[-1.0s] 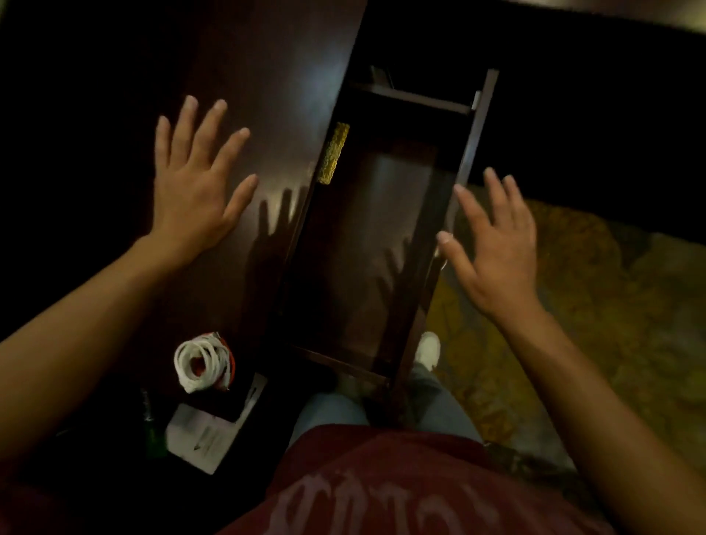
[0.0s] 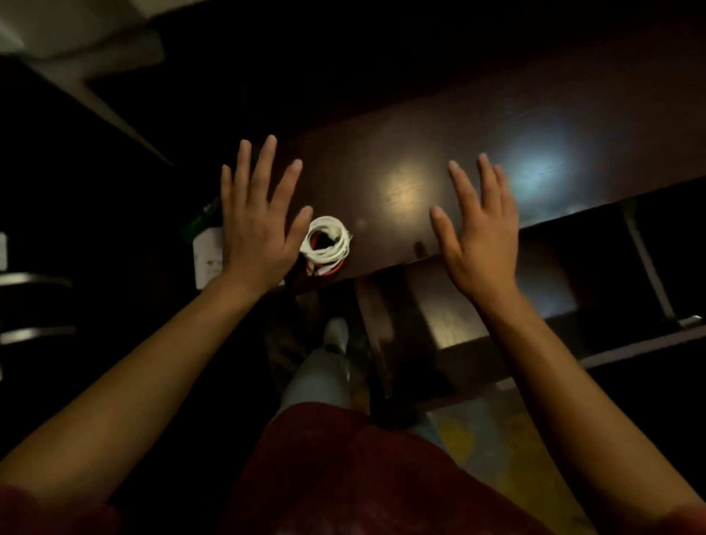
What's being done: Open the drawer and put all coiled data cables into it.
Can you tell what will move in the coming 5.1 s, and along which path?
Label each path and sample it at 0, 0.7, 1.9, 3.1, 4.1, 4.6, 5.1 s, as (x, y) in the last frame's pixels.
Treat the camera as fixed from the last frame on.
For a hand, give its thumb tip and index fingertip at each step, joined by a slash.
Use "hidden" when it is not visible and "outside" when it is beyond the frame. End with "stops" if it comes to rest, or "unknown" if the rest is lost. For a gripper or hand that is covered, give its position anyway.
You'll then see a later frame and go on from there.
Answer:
bundle of coiled white and red data cables: (325, 245) (322, 241) (336, 250) (641, 405) (544, 309) (500, 310) (485, 310)
left hand: (308, 201)/(292, 157) (313, 233)/(293, 208) (311, 239)/(318, 234) (638, 374)/(642, 357) (550, 289)/(556, 287) (508, 294)/(509, 297) (489, 296)/(494, 295)
right hand: (438, 205)/(457, 164) (338, 218)/(349, 195) (342, 236)/(341, 230) outside (571, 317)/(578, 312) (518, 314)/(522, 311) (502, 312)/(508, 311)

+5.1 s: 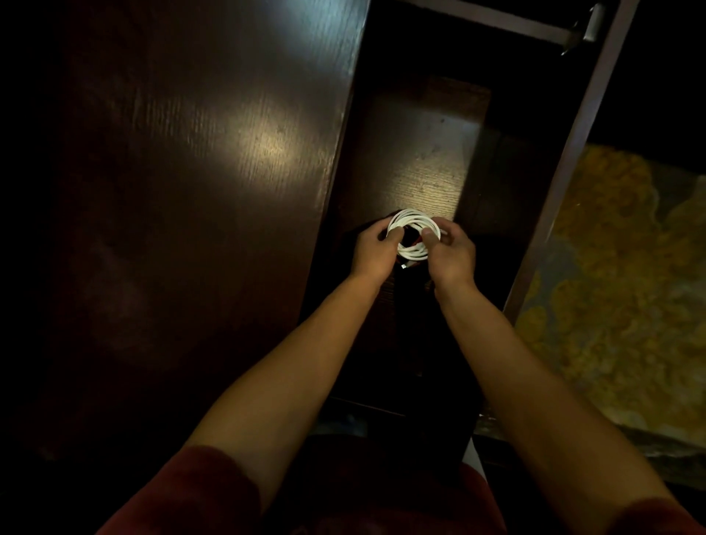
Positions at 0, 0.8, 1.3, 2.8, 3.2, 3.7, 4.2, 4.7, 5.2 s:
bundle of coiled white and red data cables: (414, 236) (413, 238) (442, 268) (442, 268) (442, 268) (442, 268) hidden hidden hidden
dark wooden drawer with metal handle: (425, 204) (425, 204) (425, 204) (394, 208) (370, 199) (347, 190) (340, 186) stops
left hand: (399, 232)/(404, 221) (399, 218)/(388, 202) (416, 214)/(405, 150) (315, 150)/(290, 79) (318, 147)/(288, 79) (313, 146)/(286, 80) stops
right hand: (426, 230)/(430, 218) (419, 230)/(439, 204) (552, 252)/(580, 193) (481, 251)/(468, 262) (437, 239)/(428, 251) (378, 224)/(374, 239) (348, 218)/(350, 235) (334, 212)/(333, 225) (332, 214)/(335, 224)

